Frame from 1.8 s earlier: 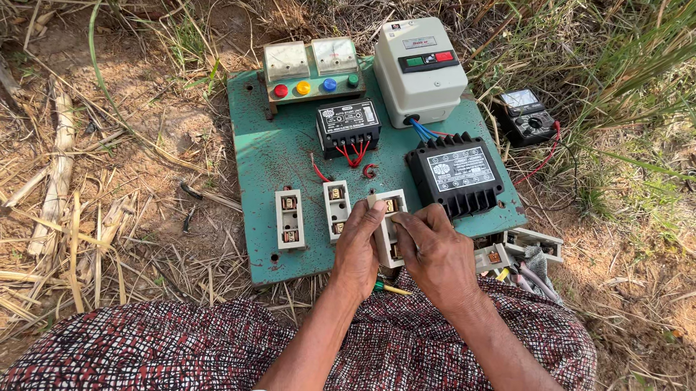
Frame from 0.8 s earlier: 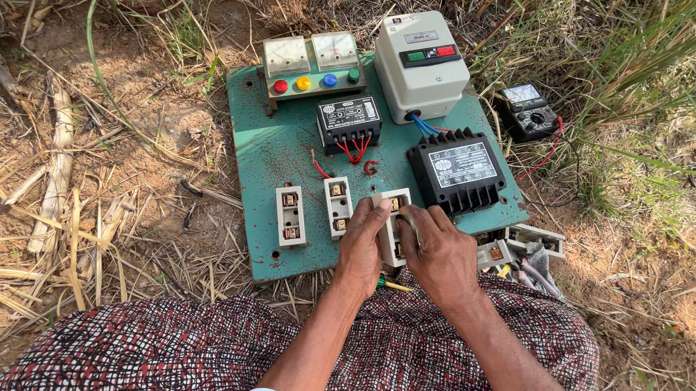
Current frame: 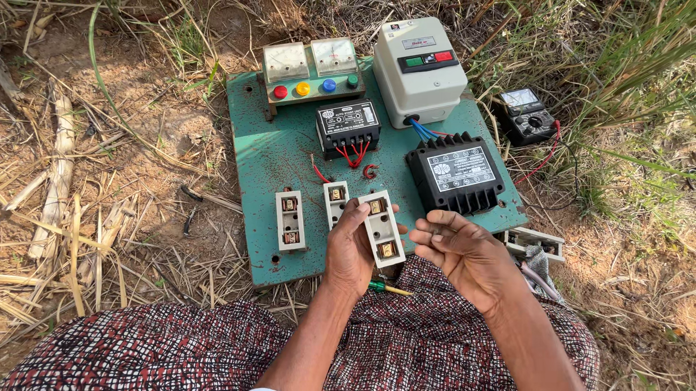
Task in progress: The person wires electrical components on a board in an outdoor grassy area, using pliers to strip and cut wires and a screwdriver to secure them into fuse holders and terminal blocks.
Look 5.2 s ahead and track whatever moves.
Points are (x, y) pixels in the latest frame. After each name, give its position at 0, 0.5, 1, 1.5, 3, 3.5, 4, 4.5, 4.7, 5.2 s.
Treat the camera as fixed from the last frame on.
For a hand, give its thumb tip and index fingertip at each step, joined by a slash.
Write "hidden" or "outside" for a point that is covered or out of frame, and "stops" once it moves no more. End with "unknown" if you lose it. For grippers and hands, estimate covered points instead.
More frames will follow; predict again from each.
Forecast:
right hand: (437, 234)/(432, 217) (432, 234)/(421, 221) (403, 237)/(400, 233) (410, 245)/(423, 231) (393, 242)/(383, 186) (392, 242)/(381, 192) (391, 245)/(388, 229) (394, 246)/(391, 233) (393, 245)/(388, 234) (405, 216)/(413, 196)

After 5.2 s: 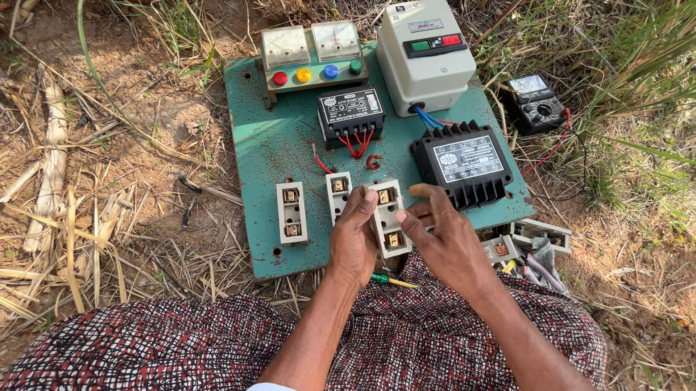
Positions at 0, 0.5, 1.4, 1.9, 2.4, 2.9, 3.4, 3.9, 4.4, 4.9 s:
white ceramic fuse holder: (389, 219) (368, 197) (379, 198) (404, 189) (404, 190) (401, 190) (387, 188) (386, 192) stops
green-handled screwdriver: (390, 280) (377, 273) (439, 196) (417, 182) (413, 185) (405, 185) (387, 190) (442, 159) (434, 159) (418, 155)
left hand: (368, 192)/(381, 194) (345, 173)/(353, 174) (359, 177)/(364, 178) (363, 175)/(358, 158) (350, 185)/(359, 179) (354, 186)/(363, 180) (362, 190)/(369, 182) (392, 230)/(372, 164) (392, 237)/(373, 163) (381, 217)/(390, 187)
right hand: (407, 209)/(416, 188) (384, 277)/(382, 273) (433, 197)/(424, 189) (404, 190)/(421, 170) (405, 191)/(421, 167) (403, 191)/(414, 166) (384, 199)/(403, 170) (501, 106)/(460, 141) (485, 121)/(447, 152) (461, 123)/(431, 137)

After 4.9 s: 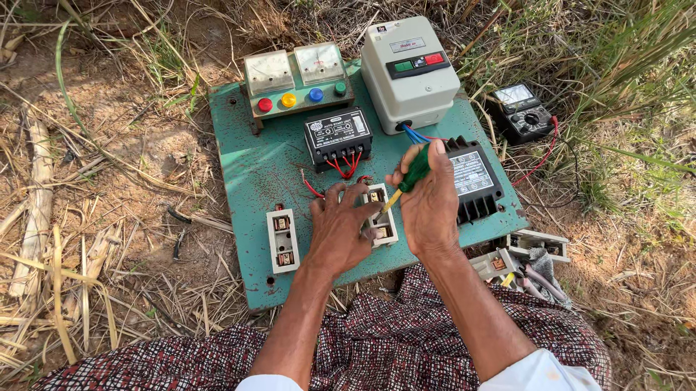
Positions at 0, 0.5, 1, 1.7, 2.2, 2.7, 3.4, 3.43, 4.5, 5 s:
green-handled screwdriver: (403, 187) (396, 189) (397, 206) (400, 225) (411, 206) (397, 214) (401, 213) (401, 214) (468, 228) (448, 313)
left hand: (373, 238)/(381, 208) (372, 219)/(376, 214) (371, 221)/(376, 214) (378, 244)/(374, 189) (386, 250)/(368, 197) (390, 253)/(369, 197) (390, 252)/(369, 197) (390, 252)/(369, 197) (391, 252)/(371, 198) (388, 246)/(389, 209)
right hand: (447, 146)/(418, 161) (413, 155)/(393, 171) (385, 166)/(368, 167) (385, 202)/(396, 179) (414, 179)/(425, 154) (418, 202)/(411, 177) (417, 207)/(409, 183) (417, 206)/(408, 182) (421, 182)/(438, 160) (444, 257)/(452, 259)

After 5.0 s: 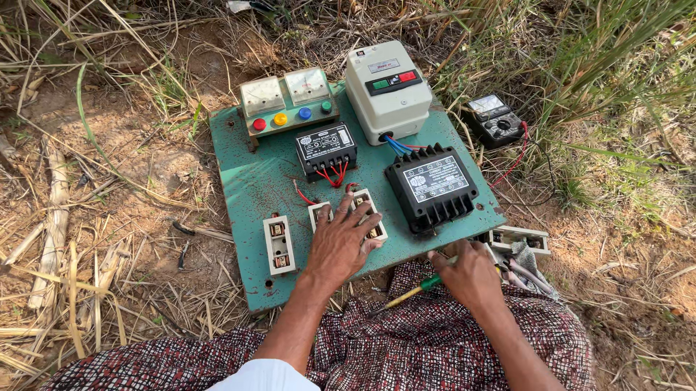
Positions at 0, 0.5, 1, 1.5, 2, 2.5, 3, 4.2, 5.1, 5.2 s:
white ceramic fuse holder: (369, 217) (372, 221) (373, 183) (367, 39) (357, 15) (370, 4) outside outside outside outside
green-handled screwdriver: (420, 288) (448, 299) (448, 299) (448, 299) (448, 299) (448, 299) (448, 299) (448, 299) (448, 299) hidden
teal metal panel with electrical components: (350, 187) (358, 191) (374, 176) (355, 94) (350, 68) (352, 63) (284, 49) (282, 28) (307, 58) (331, 53)
left hand: (379, 247)/(379, 213) (354, 251)/(387, 224) (358, 207)/(389, 172) (334, 65)/(359, 16) (340, 81)/(337, 22) (339, 49)/(337, 33) (305, 27)/outside (245, 3)/(261, 13) (386, 13)/outside (398, 6)/outside
right hand: (432, 255)/(441, 258) (406, 256)/(397, 254) (435, 221)/(427, 223) (415, 67)/(405, 65) (411, 30)/(397, 40) (418, 20)/(391, 43) (426, 191)/(424, 183) (518, 204)/(519, 219) (506, 218)/(516, 218) (513, 200)/(509, 202)

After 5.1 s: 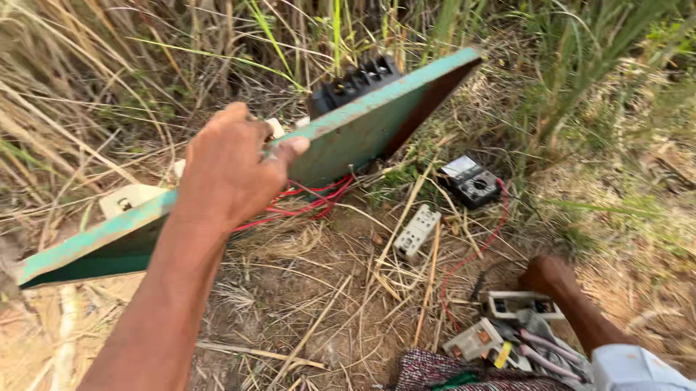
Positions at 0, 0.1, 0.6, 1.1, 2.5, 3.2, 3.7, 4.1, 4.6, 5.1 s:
white ceramic fuse holder: (276, 129) (278, 132) (293, 133) (290, 133) (291, 134) (293, 132) (298, 133) stops
teal metal panel with electrical components: (259, 182) (271, 177) (290, 171) stops
left hand: (301, 145)/(269, 140) (305, 141)/(271, 134) (320, 155)/(273, 159) (320, 159)/(277, 159) (322, 162)/(289, 158) (326, 161)/(292, 155) (322, 173)/(301, 149) (318, 163)/(297, 140) (316, 158)/(297, 144) (318, 162)/(299, 151)
right hand: (521, 280)/(533, 278) (519, 260)/(517, 262) (351, 212)/(347, 210) (299, 185)/(306, 185) (304, 185)/(300, 195) (304, 176)/(299, 190) (301, 176)/(298, 187) (300, 172)/(300, 184) (310, 184)/(305, 185) (307, 180)/(301, 183)

